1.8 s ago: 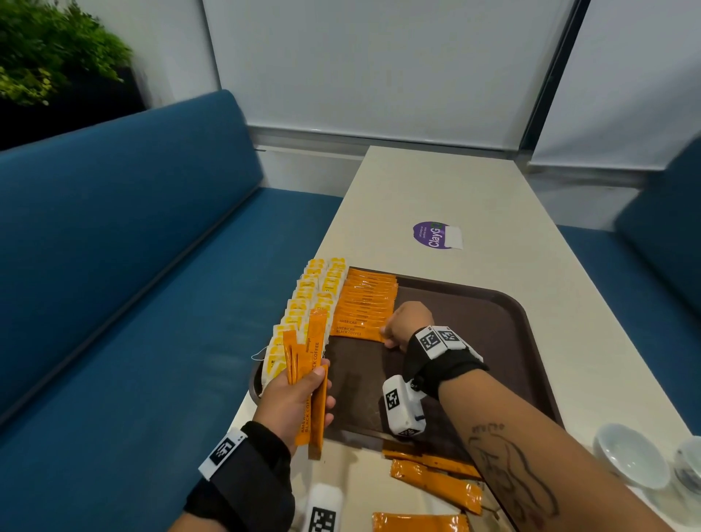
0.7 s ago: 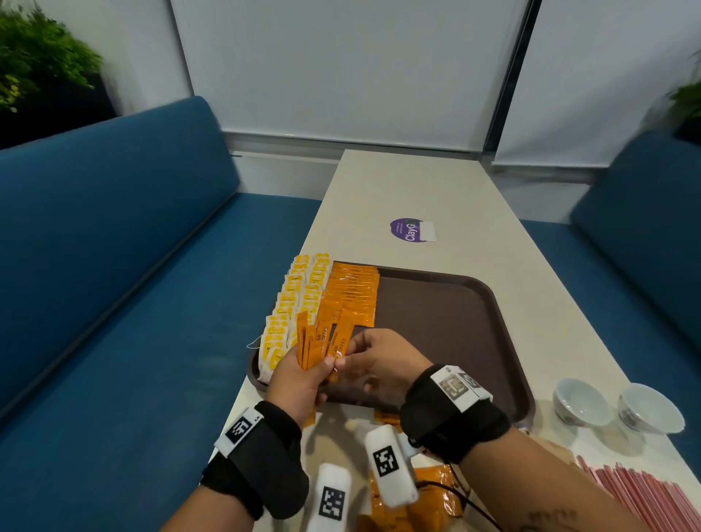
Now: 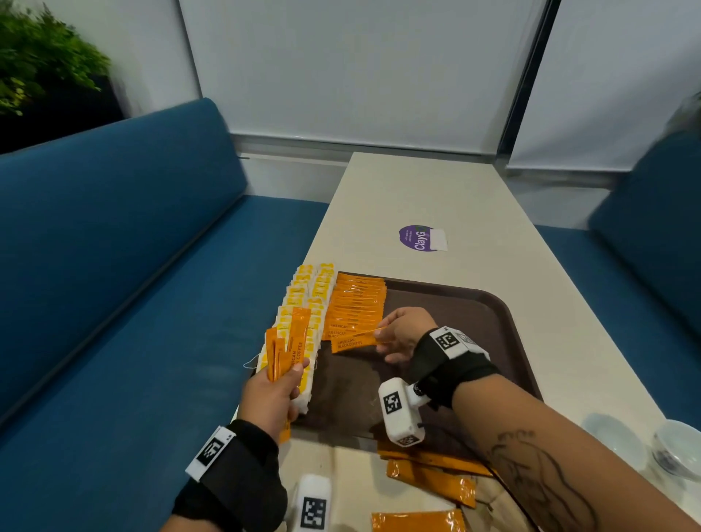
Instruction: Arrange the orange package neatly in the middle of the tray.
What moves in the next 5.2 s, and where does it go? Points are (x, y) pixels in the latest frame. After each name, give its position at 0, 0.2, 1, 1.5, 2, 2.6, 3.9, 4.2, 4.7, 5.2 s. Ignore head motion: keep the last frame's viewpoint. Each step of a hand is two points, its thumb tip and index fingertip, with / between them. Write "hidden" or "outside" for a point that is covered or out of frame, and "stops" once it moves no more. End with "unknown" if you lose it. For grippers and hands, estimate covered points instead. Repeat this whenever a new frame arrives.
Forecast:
bunch of orange sachets: (287, 351) (283, 352) (290, 362) (293, 372) (295, 377) (300, 373) (282, 362) (279, 359) (292, 368) (298, 374)
orange sachet: hidden hidden (325, 363) (346, 371) (350, 350) (350, 352) (345, 355) hidden hidden hidden
orange sachet: hidden hidden hidden hidden hidden (311, 382) (349, 375) (351, 357) stops
left hand: (298, 360)/(308, 359) (298, 364)/(308, 363) (323, 378)/(315, 373) (322, 373)/(318, 372) (308, 378)/(315, 362) (310, 364)/(317, 361) (299, 358)/(300, 373) (285, 361)/(291, 363) (302, 368)/(305, 366) (308, 368)/(311, 372)
right hand: (377, 337)/(379, 328) (368, 334)/(375, 323) (358, 311)/(363, 310) (381, 358)/(380, 357) (375, 341)/(376, 346) (372, 348)/(379, 349) (382, 366)/(375, 360) (383, 351)/(381, 347) (371, 338)/(381, 341) (374, 349)/(376, 344)

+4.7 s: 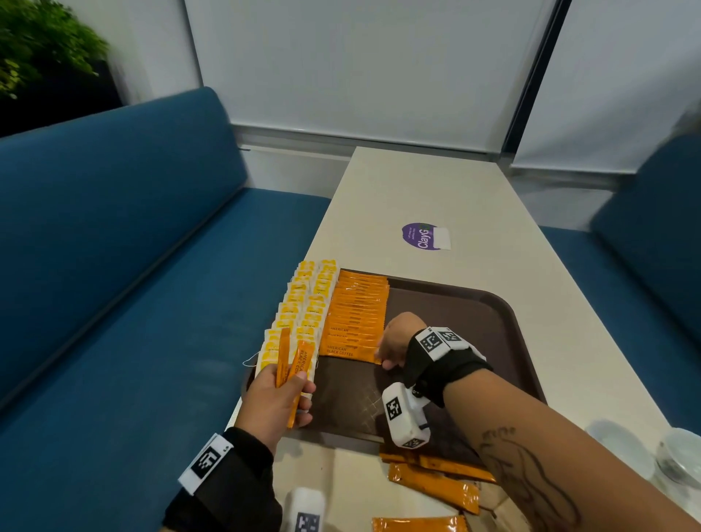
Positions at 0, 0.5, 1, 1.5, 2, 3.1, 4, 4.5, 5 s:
bunch of orange sachets: (292, 367) (299, 374) (295, 371) (295, 388) (277, 383) (322, 386) (360, 364) (344, 368) (348, 377)
orange sachet: hidden hidden hidden (320, 380) (358, 360) (357, 366) hidden hidden hidden
left hand: (303, 367)/(307, 366) (309, 368)/(312, 372) (302, 359)/(312, 363) (314, 373)/(333, 368) (287, 379)/(294, 375) (332, 389)/(322, 384) (306, 422)/(311, 414) (304, 424)/(312, 422) (344, 439)/(339, 419)
right hand: (373, 337)/(382, 341) (376, 349)/(378, 344) (359, 364)/(367, 360) (351, 396)/(351, 396) (384, 355)/(383, 352) (367, 349)/(376, 344) (390, 366)/(386, 362) (366, 350)/(378, 352) (384, 351)/(392, 344)

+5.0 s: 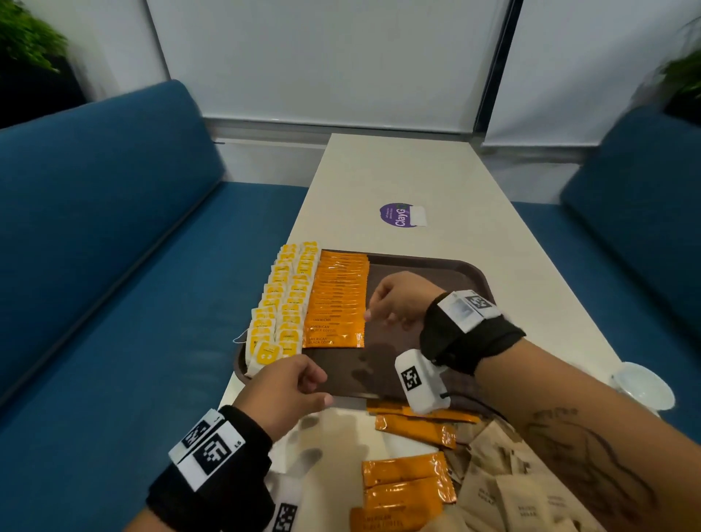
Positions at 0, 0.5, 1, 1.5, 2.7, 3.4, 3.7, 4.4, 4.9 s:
pile of orange sachets: (407, 463) (418, 462) (410, 453) (392, 444) (373, 420) (350, 394) (338, 390) (310, 371) (332, 374)
left hand: (333, 396)/(327, 378) outside/(400, 459) (393, 492)/(386, 454) (384, 469)/(382, 438) (340, 456)/(347, 465) (353, 364)/(367, 363) (347, 373)/(357, 373) (324, 360)/(332, 354) (352, 372)/(351, 373)
right hand: (365, 316)/(373, 309) (435, 438)/(428, 410) (424, 432)/(411, 415) (404, 432)/(399, 417) (409, 403)/(404, 405) (349, 386)/(349, 375) (367, 366)/(368, 356) (385, 378)/(392, 344) (391, 399)/(388, 375)

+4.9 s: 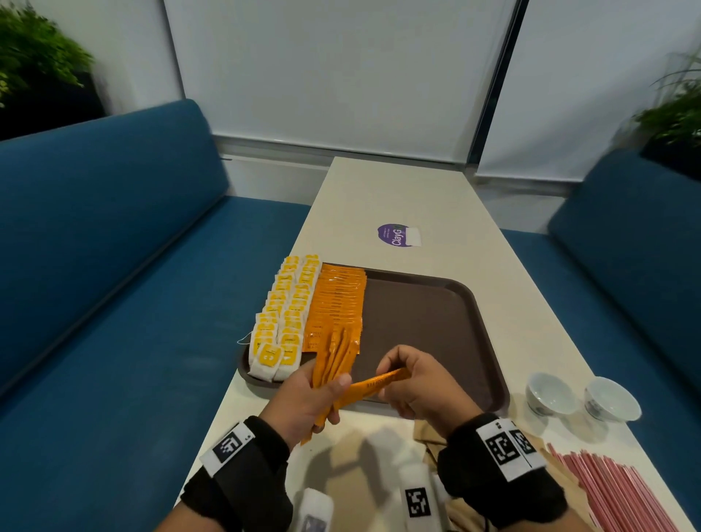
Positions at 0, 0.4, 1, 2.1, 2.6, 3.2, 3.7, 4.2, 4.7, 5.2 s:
pile of orange sachets: (331, 371) (317, 356) (260, 358) (276, 367) (278, 370) (283, 366) (306, 367) (291, 352) (264, 359) (269, 363)
orange sachet: (370, 385) (361, 341) (333, 359) (330, 353) (320, 346) (333, 343) (333, 343) (333, 343) (333, 343) hidden
left hand: (349, 370)/(348, 372) (341, 355)/(339, 345) (275, 343)/(283, 357) (289, 355)/(296, 363) (293, 357)/(298, 364) (294, 350)/(302, 356) (331, 367)/(331, 371) (316, 350)/(318, 348) (287, 352)/(289, 358) (289, 354)/(293, 368)
right hand: (383, 397)/(382, 375) (339, 374)/(342, 372) (350, 353)/(352, 353) (336, 351)/(346, 337) (326, 347)/(333, 337) (333, 327)/(342, 320) (323, 390)/(332, 378) (347, 383)/(342, 394) (353, 352)/(354, 359) (349, 347)/(365, 349)

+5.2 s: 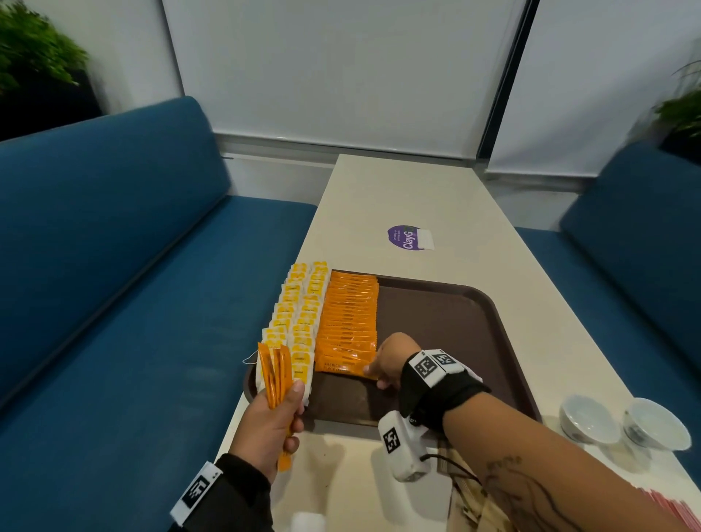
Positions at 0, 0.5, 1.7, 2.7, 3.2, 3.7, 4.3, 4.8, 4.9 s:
pile of orange sachets: (278, 388) (294, 401) (299, 392) (273, 392) (281, 395) (289, 399) (289, 402) (298, 400) (298, 400)
orange sachet: hidden hidden (357, 415) (347, 385) (343, 374) stops
left hand: (301, 378)/(304, 393) (309, 388)/(320, 391) (335, 406)/(325, 397) (304, 378)/(306, 380) (304, 381)/(307, 382) (309, 383)/(315, 383) (306, 385)/(317, 390) (311, 384)/(326, 393) (313, 383)/(326, 394)
right hand: (363, 365)/(380, 365) (361, 362)/(372, 362) (371, 391)/(373, 367) (368, 389)/(374, 384) (362, 375)/(381, 362) (357, 376)/(370, 368) (353, 372)/(373, 364) (342, 369)/(363, 364) (336, 353)/(355, 357)

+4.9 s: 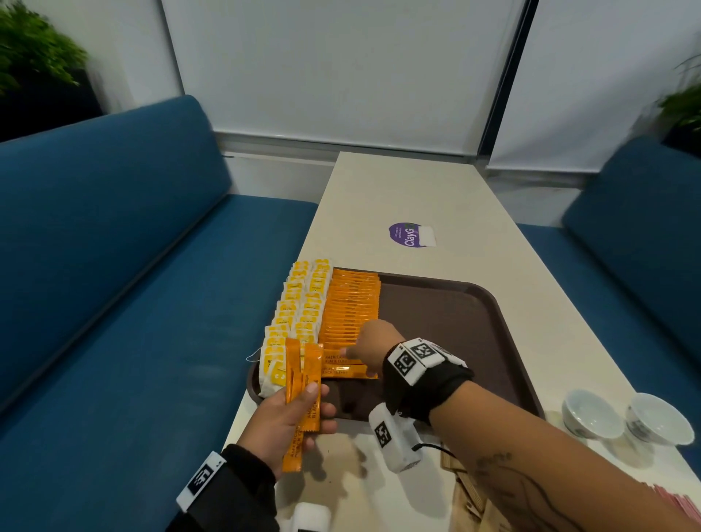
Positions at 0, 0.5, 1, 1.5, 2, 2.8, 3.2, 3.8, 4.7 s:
pile of orange sachets: (301, 397) (302, 393) (280, 397) (290, 401) (299, 402) (323, 396) (293, 377) (306, 390) (343, 403)
orange sachet: (312, 387) (336, 403) (357, 375) (345, 371) (347, 372) hidden hidden hidden hidden
orange sachet: hidden hidden hidden hidden (301, 424) (333, 427) (362, 377) (345, 375) (346, 379)
left hand: (316, 380)/(329, 391) (324, 377)/(338, 391) (298, 374)/(314, 392) (309, 390)/(321, 395) (314, 382)/(334, 395) (339, 388)/(346, 418) (299, 383)/(318, 379) (312, 413)/(310, 398) (332, 415)/(333, 410)
right hand: (339, 350)/(357, 354) (358, 383)/(358, 359) (381, 373)/(380, 365) (365, 367)/(373, 358) (360, 362)/(376, 352) (354, 407)/(349, 387) (382, 382)/(385, 371) (365, 372)/(371, 364) (366, 399)/(368, 389)

